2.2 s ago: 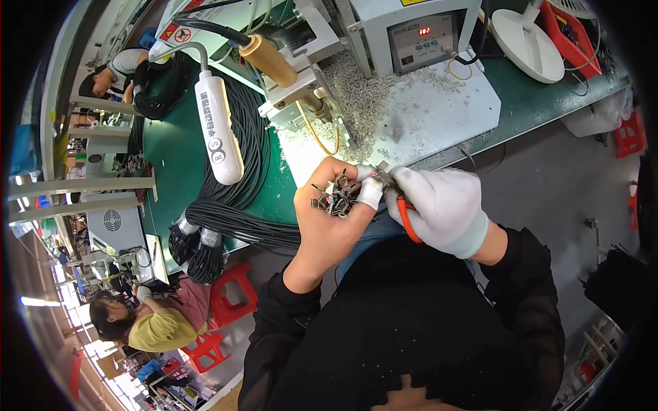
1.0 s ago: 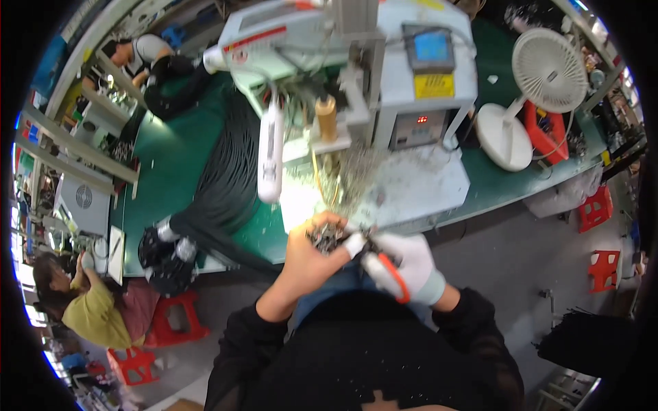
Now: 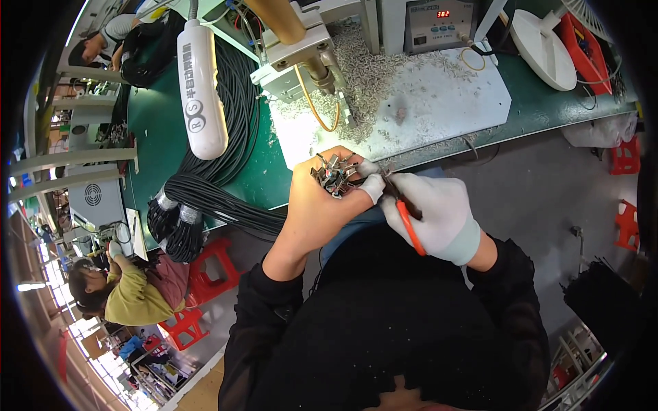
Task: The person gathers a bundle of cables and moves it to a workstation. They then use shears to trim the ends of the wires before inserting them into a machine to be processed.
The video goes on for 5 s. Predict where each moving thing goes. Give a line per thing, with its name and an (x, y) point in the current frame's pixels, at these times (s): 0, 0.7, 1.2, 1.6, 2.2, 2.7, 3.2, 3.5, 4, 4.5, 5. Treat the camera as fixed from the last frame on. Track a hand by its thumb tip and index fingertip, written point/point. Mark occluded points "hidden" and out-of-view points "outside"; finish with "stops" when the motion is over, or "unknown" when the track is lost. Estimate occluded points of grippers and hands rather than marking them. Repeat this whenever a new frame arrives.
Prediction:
orange-handled shears: (402, 209) (370, 96) (365, 95) (365, 93) (396, 104) (397, 174) (423, 194) (403, 215) (396, 211) (416, 196) (367, 96)
bundle of black cables: (228, 209) (225, 196) (219, 180) (219, 178) (224, 198) (234, 211) (239, 215) (239, 213) (235, 209) (224, 205) (218, 190)
left hand: (379, 183)/(367, 174) (326, 116)/(326, 119) (335, 120)/(325, 113) (336, 119)/(328, 112) (305, 128)/(307, 130) (375, 219)/(371, 203) (376, 196)/(364, 185) (376, 188)/(361, 176) (369, 188)/(359, 175) (331, 170)/(329, 164) (332, 116)/(329, 110)
right hand: (391, 201)/(395, 192) (354, 100)/(369, 116) (347, 105)/(363, 113) (348, 104)/(362, 115) (381, 111)/(390, 121) (380, 187)/(384, 189) (408, 187)/(412, 175) (399, 205)/(399, 191) (392, 199)/(395, 187) (394, 191)/(399, 199) (350, 102)/(360, 115)

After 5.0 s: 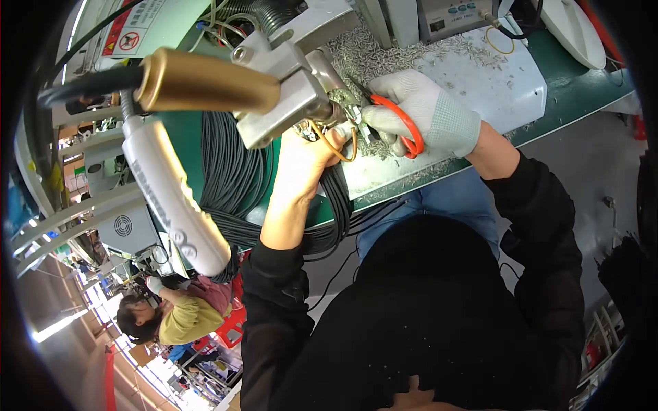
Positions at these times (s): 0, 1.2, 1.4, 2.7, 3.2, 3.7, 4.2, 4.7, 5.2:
orange-handled shears: (383, 103) (384, 103) (405, 158) (400, 229) (462, 232) (461, 235) (441, 230) (450, 242) (438, 228)
bundle of black cables: (241, 232) (245, 237) (249, 246) (249, 260) (265, 266) (270, 269) (257, 259) (262, 267) (260, 255)
left hand: (348, 130)/(343, 122) (342, 132)/(340, 127) (349, 178)/(348, 172) (347, 199)/(368, 182) (422, 216)/(408, 201) (422, 208)/(407, 196) (404, 205)/(389, 199) (415, 217)/(401, 208) (405, 211)/(395, 204)
right hand: (365, 114)/(378, 125) (364, 119)/(383, 128) (390, 169)/(405, 177) (381, 234)/(388, 222) (452, 208)/(456, 190) (441, 258)/(433, 238) (427, 229)/(434, 214) (437, 237)/(436, 221) (421, 233)/(422, 225)

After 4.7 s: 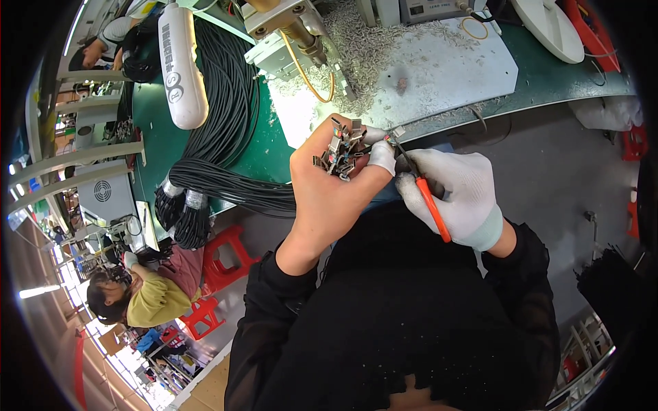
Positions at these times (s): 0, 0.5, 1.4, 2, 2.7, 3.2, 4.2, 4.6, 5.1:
orange-handled shears: (422, 184) (410, 179) (360, 62) (362, 63) (362, 63) (364, 65) (419, 177) (424, 194) (385, 170)
bundle of black cables: (232, 188) (232, 187) (213, 157) (215, 156) (219, 174) (216, 164) (217, 180) stops
left hand: (385, 151)/(372, 141) (377, 157)/(367, 151) (330, 85)/(323, 86) (329, 93)/(318, 94) (333, 85)/(322, 88) (335, 87)/(324, 80) (351, 171)/(344, 160) (356, 183)/(352, 165) (343, 147)/(337, 128)
right hand: (408, 179)/(407, 162) (393, 183)/(394, 177) (343, 71)/(359, 84) (346, 75)/(358, 87) (343, 73)/(360, 86) (344, 76)/(360, 88) (408, 197)/(416, 209) (411, 216)/(424, 220) (380, 176)/(374, 204)

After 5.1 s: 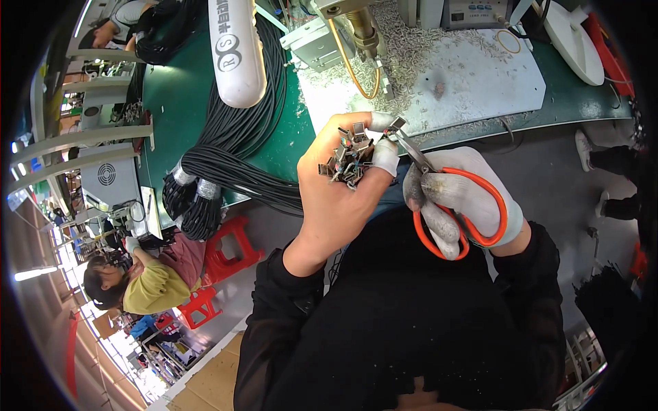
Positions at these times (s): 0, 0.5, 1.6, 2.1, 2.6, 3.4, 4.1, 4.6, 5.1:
orange-handled shears: (432, 177) (428, 175) (451, 154) (449, 169) (436, 184) (419, 79) (402, 65) (403, 66) (452, 168)
bundle of black cables: (242, 177) (245, 179) (255, 181) (261, 169) (256, 171) (246, 159) (242, 141) (241, 145) (241, 160)
left hand: (385, 148)/(382, 128) (389, 145)/(382, 123) (410, 190)/(408, 170) (410, 155)/(393, 135) (402, 146)/(387, 135) (360, 88)/(357, 91) (362, 79)/(353, 90) (365, 80)/(354, 83) (382, 159)/(379, 154)
right hand: (428, 183)/(417, 210) (421, 174)/(411, 204) (439, 156)/(438, 160) (438, 144)/(443, 133) (421, 186)/(420, 167) (397, 78)/(412, 94) (382, 73)/(395, 87) (382, 73)/(396, 88) (441, 187)/(455, 203)

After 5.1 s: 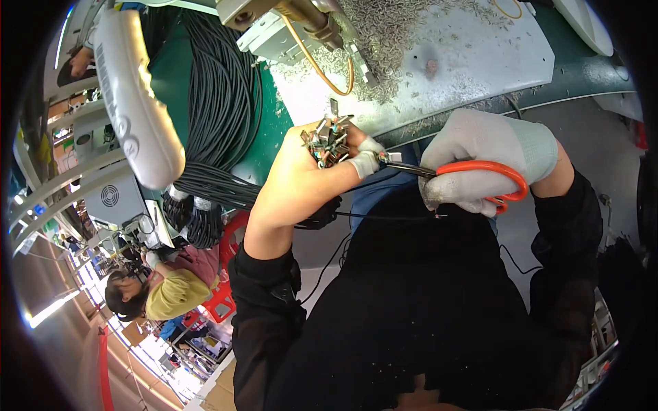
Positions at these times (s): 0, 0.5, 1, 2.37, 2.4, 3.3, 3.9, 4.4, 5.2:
orange-handled shears: (450, 170) (462, 190) (480, 137) (448, 145) (448, 145) (414, 182) (420, 176) (416, 186) (386, 44)
bundle of black cables: (219, 186) (222, 199) (231, 203) (233, 202) (234, 202) (228, 202) (236, 203) (237, 191) (212, 168)
left hand: (370, 161)/(368, 154) (385, 175)/(382, 167) (401, 188)/(405, 178) (391, 178)/(384, 156) (390, 179)/(383, 156) (382, 157)/(362, 147) (387, 144)/(374, 132) (375, 155)/(368, 146) (339, 72)/(338, 85)
right hand: (437, 194)/(455, 207) (439, 213)/(447, 216) (462, 149)/(458, 132) (426, 161)/(436, 173) (427, 162)/(435, 173) (422, 165)/(421, 144) (418, 158)/(419, 147) (408, 186)/(413, 185) (364, 56)/(389, 71)

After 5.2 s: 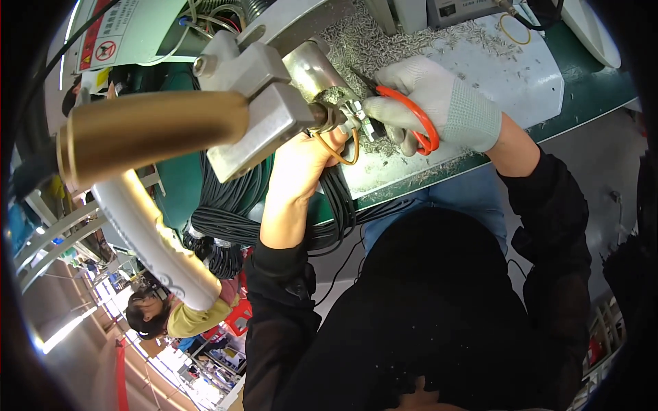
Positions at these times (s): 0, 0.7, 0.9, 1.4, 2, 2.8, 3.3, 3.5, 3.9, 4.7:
orange-handled shears: (389, 94) (385, 97) (384, 97) (383, 96) (388, 98) (459, 183) (465, 212) (464, 224) (455, 235) (482, 237)
bundle of black cables: (230, 226) (236, 225) (235, 226) (236, 227) (235, 234) (251, 248) (262, 268) (259, 269) (259, 275) (273, 274)
left hand: (343, 122)/(343, 132) (353, 129)/(341, 128) (357, 128)/(341, 126) (352, 130)/(336, 127) (344, 120)/(337, 123) (380, 224)/(373, 194) (398, 225)/(391, 207) (393, 220)/(383, 203) (367, 221)/(381, 183) (426, 234)/(415, 225)
right hand: (367, 112)/(393, 122) (365, 123)/(388, 122) (363, 115)/(388, 125) (365, 118)/(378, 124) (359, 111)/(385, 123) (436, 201)/(449, 213) (445, 221)/(447, 226) (443, 234)/(445, 236) (438, 235)/(447, 227) (457, 236)/(455, 216)

